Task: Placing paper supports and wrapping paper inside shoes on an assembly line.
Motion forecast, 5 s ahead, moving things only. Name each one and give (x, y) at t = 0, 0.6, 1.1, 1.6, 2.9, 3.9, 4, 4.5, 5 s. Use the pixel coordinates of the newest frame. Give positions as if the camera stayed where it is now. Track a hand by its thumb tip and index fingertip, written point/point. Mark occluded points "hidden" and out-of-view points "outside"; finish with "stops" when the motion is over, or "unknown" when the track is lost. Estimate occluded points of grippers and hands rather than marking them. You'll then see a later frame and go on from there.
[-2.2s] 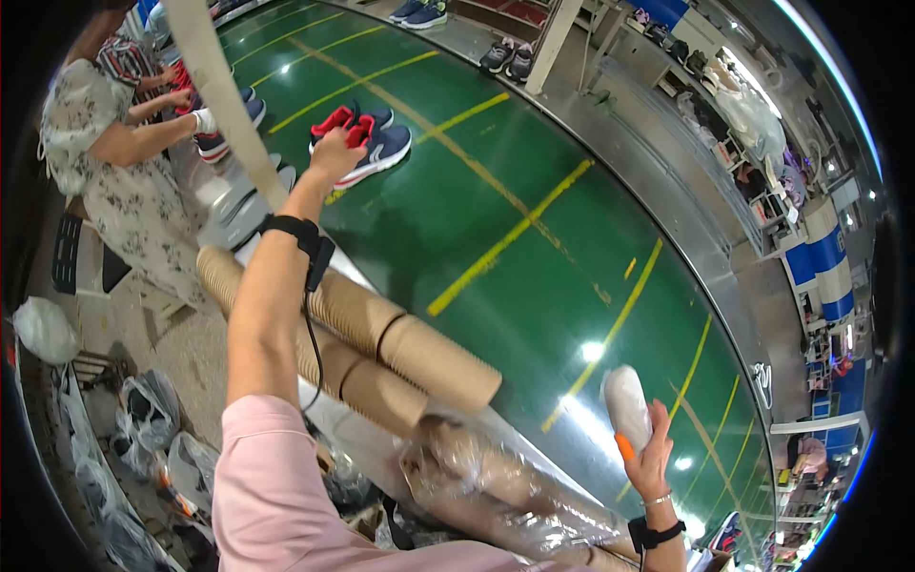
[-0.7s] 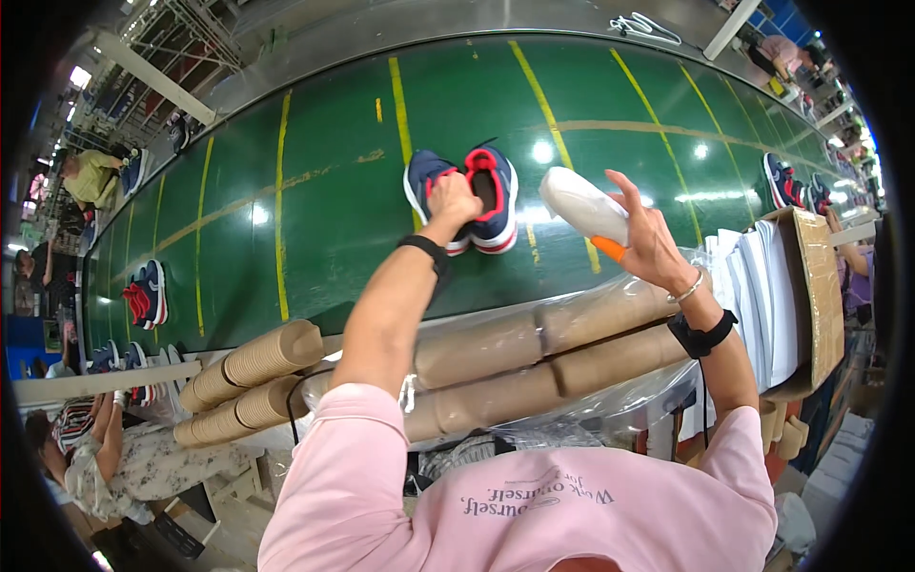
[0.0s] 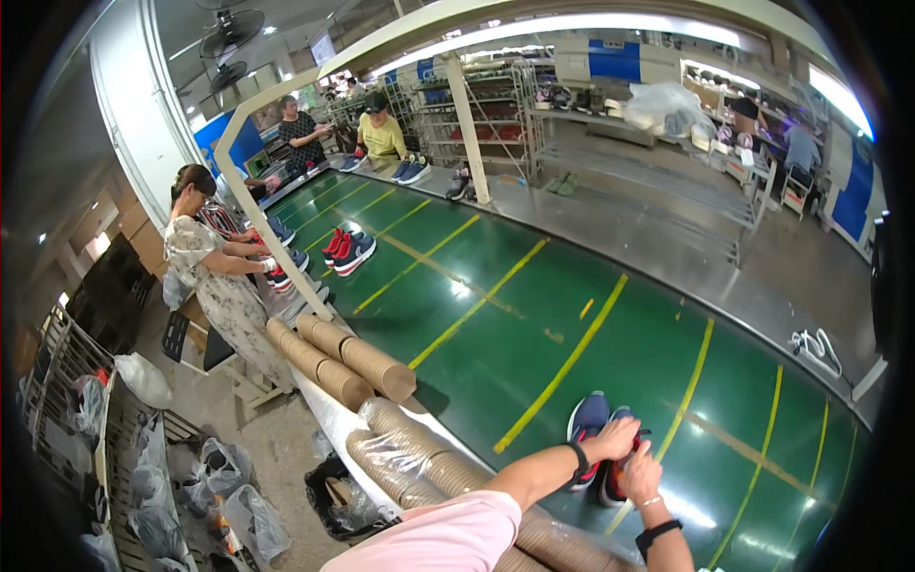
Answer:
navy sneaker with red lining: (586, 426) (586, 426) (586, 426) (586, 426) (586, 426) (586, 426) (586, 426) (586, 426) (623, 450)
navy sneaker with red lining: (619, 455) (625, 460) (649, 465) stops
paper-wrapped shoe support: (623, 465) (644, 473) stops
brown cardboard shoe support: hidden hidden hidden outside outside (743, 568) (739, 544) (661, 500) (646, 498)
white wrapping paper sheet: hidden hidden hidden hidden outside (750, 529) (745, 530) (664, 495) (647, 496)
left hand: (628, 443)/(633, 430) (645, 455)/(647, 431) outside outside/(657, 568) outside (725, 548)/(750, 507) (714, 535)/(733, 507) (656, 523)/(674, 488) (628, 464)/(627, 447)
right hand: (618, 481)/(647, 454) (645, 488)/(673, 455) (708, 525)/(726, 498) outside outside unknown

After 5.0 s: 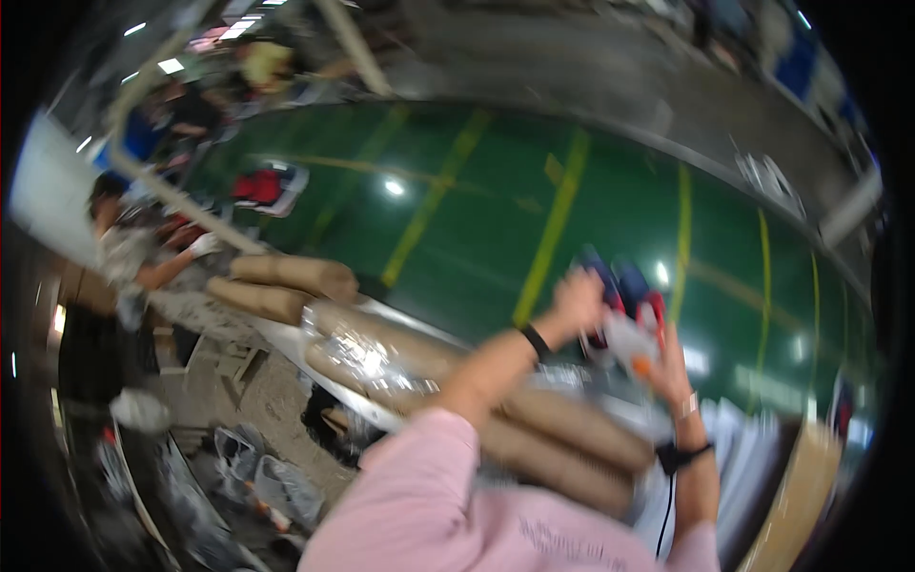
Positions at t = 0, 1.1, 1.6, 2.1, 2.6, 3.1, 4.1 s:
navy sneaker with red lining: (592, 293) (633, 320) stops
brown cardboard shoe support: (629, 340) (629, 302) (629, 302) (629, 302) (629, 302) (629, 302) hidden
white wrapping paper sheet: (629, 337) (629, 302) (629, 302) (629, 302) (629, 302) (629, 302) hidden
brown cardboard shoe support: hidden hidden hidden (677, 449) (686, 468) (710, 417) (753, 373)
white wrapping paper sheet: hidden hidden hidden hidden (725, 483) (708, 456) (724, 328)
left hand: (599, 306)/(594, 288) (668, 404)/(675, 384) (640, 457)/(657, 434) (633, 463)/(667, 422) (687, 475)/(687, 458) (697, 443)/(710, 412) (720, 343)/(729, 313)
right hand: (635, 357)/(657, 321) (654, 364)/(663, 346) (655, 447)/(652, 447) (702, 454)/(693, 454) (747, 487)/(759, 476) (727, 433)/(729, 419) (753, 390)/(821, 380)

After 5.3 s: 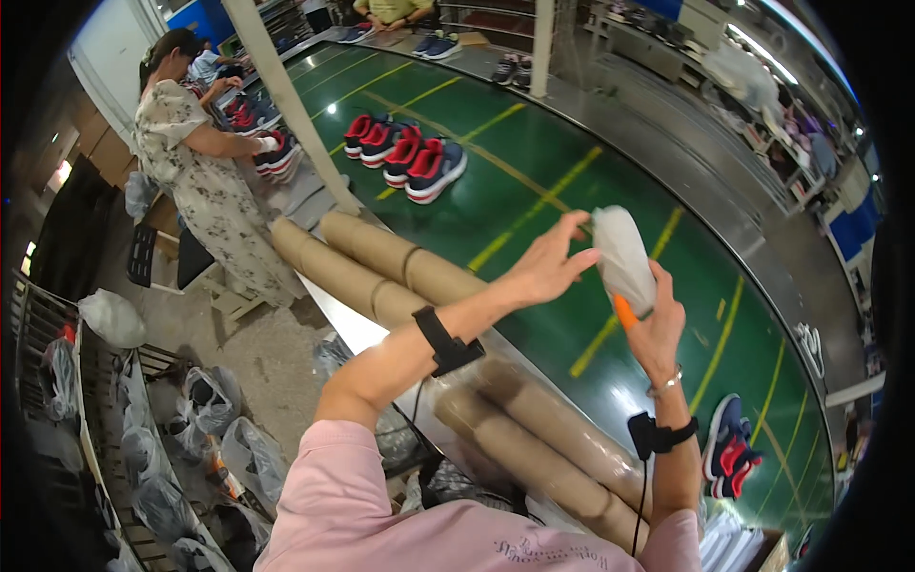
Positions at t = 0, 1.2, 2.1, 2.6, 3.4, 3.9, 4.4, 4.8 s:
navy sneaker with red lining: (405, 154) (580, 242) (682, 369) (679, 364) (693, 387) stops
navy sneaker with red lining: (435, 169) (599, 275) (706, 381) stops
brown cardboard shoe support: (623, 262) (677, 380) (701, 404) (679, 390) (710, 405) stops
white wrapping paper sheet: (622, 257) (674, 378) (699, 402) (678, 390) (710, 405) stops
brown cardboard shoe support: hidden hidden hidden hidden hidden (704, 559) (731, 508) (703, 515)
white wrapping paper sheet: hidden hidden hidden hidden hidden (730, 570) (761, 514) (775, 510)
left hand: (581, 247)/(568, 207) (586, 276)/(594, 264) (686, 357)/(682, 344) (683, 378)/(692, 363) (651, 561)/(669, 551) (693, 562)/(709, 551) (715, 535)/(720, 518) (699, 548)/(721, 527)
right hand: (617, 301)/(648, 262) (665, 416)/(694, 399) (695, 418)/(717, 404) (659, 404)/(676, 387) (656, 555)/(657, 553) (708, 568)/(711, 566) (751, 520)/(756, 511) (766, 490)/(798, 468)

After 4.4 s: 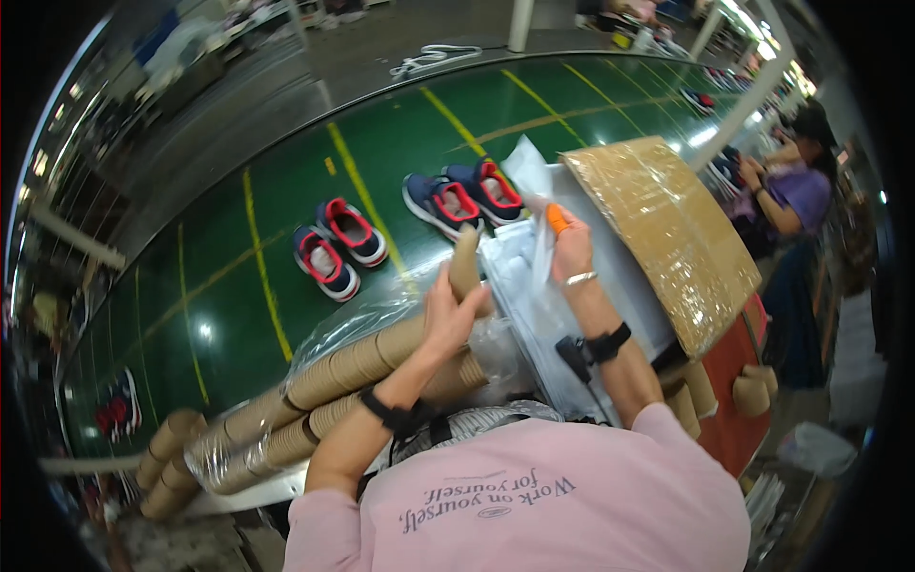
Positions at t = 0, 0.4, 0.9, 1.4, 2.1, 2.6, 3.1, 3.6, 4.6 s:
navy sneaker with red lining: (352, 230) (352, 230) (352, 230) (352, 230) (359, 230) (369, 202) stops
brown cardboard shoe support: (465, 263) (441, 311) (427, 205) (357, 219) (375, 235) (371, 210) (371, 210) (371, 210) hidden
white wrapping paper sheet: (535, 200) (463, 211) (413, 189) (349, 216) (374, 234) (371, 210) (371, 210) (371, 210) hidden
brown cardboard shoe support: hidden hidden hidden hidden hidden (442, 311) (467, 296) (515, 352) (500, 203)
white wrapping paper sheet: hidden hidden hidden hidden hidden hidden hidden (570, 261) (436, 176)
left hand: (493, 295)/(479, 277) (496, 325)/(494, 279) (418, 207)/(417, 198) (347, 219)/(350, 208) (355, 218)/(350, 214) (393, 249)/(395, 228) (450, 333)/(441, 287) (511, 341)/(508, 333) (419, 195)/(443, 179)
right hand: (545, 214)/(535, 203) (441, 215)/(423, 156) (398, 214)/(434, 156) (381, 253)/(380, 198) (377, 238)/(382, 204) (441, 225)/(446, 214) (487, 292)/(483, 294) (587, 238)/(593, 221) (480, 212)/(559, 143)

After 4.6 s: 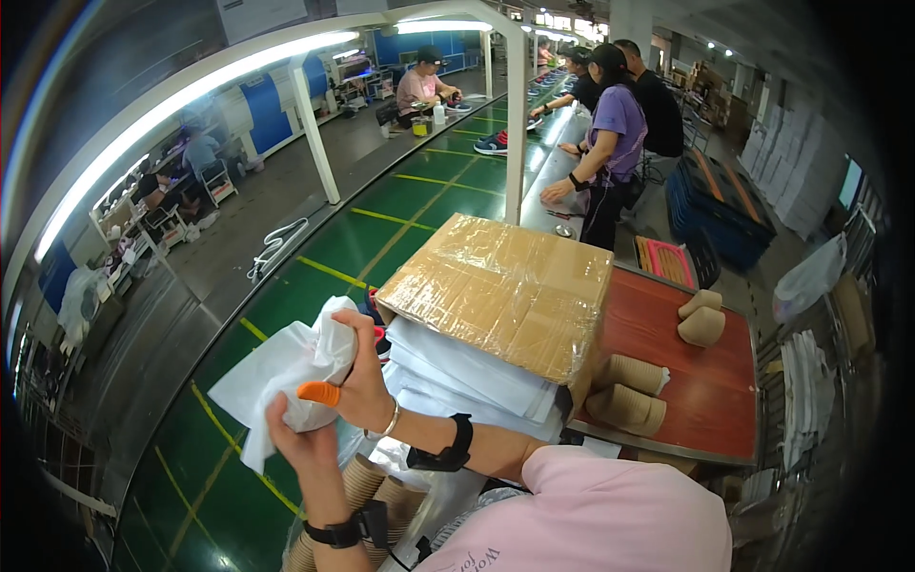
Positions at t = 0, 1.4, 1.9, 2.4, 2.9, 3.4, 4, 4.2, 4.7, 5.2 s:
navy sneaker with red lining: hidden hidden outside (217, 517) (240, 510) (258, 499) (288, 477) stops
navy sneaker with red lining: outside outside outside (211, 498) (203, 494) stops
brown cardboard shoe support: (315, 383) (189, 537) (246, 526) (256, 495) (276, 497) (296, 494) (295, 477) stops
white wrapping paper sheet: (289, 375) (199, 520) (259, 512) (265, 490) (280, 495) (299, 493) (295, 477) stops
left hand: (278, 399)/(290, 377) (162, 566)/(161, 565) outside (245, 500)/(241, 505) (251, 498)/(249, 497) (275, 488)/(270, 487) (205, 561)/(208, 568) outside unknown
right hand: (295, 402)/(329, 317) (200, 554)/(175, 527) (251, 540)/(229, 519) (261, 504)/(240, 478) (275, 499)/(256, 478) (315, 516)/(286, 498) (285, 539)/(265, 523) (275, 548)/(251, 537) outside unknown

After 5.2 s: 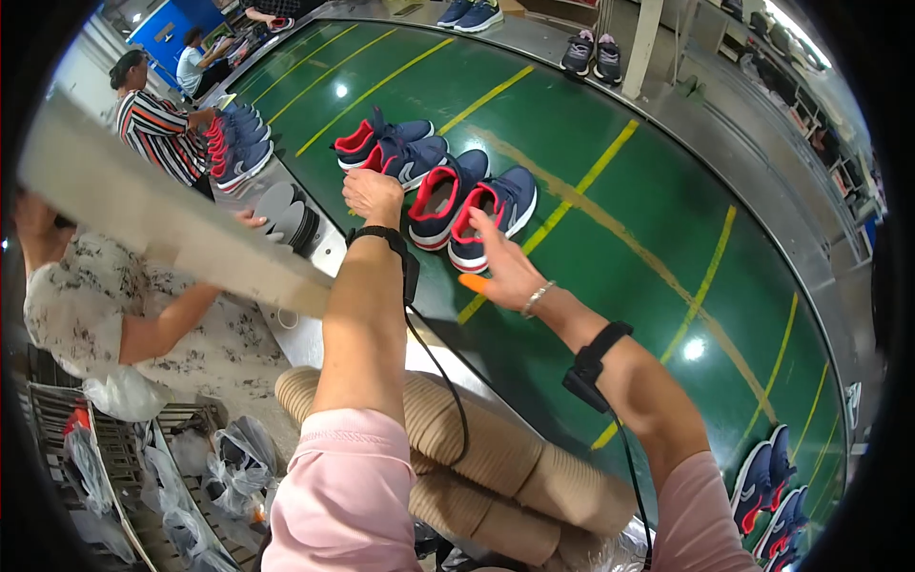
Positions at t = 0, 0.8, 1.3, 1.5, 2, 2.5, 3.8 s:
navy sneaker with red lining: (446, 197) (495, 212) (744, 413) (750, 426) stops
navy sneaker with red lining: (495, 216) (538, 229) (755, 433) (763, 457) stops
navy sneaker with red lining: (377, 142) (411, 179) (698, 364) (733, 395) (722, 390) stops
navy sneaker with red lining: (407, 163) (449, 197) (725, 399) (737, 451) stops
left hand: (379, 173)/(356, 174) (441, 201)/(420, 193) (706, 391)/(699, 376) (747, 452)/(746, 439) outside outside unknown
right hand: (468, 277)/(480, 208) (473, 286)/(494, 249) (722, 456)/(732, 429) (747, 501)/(764, 475) outside outside unknown

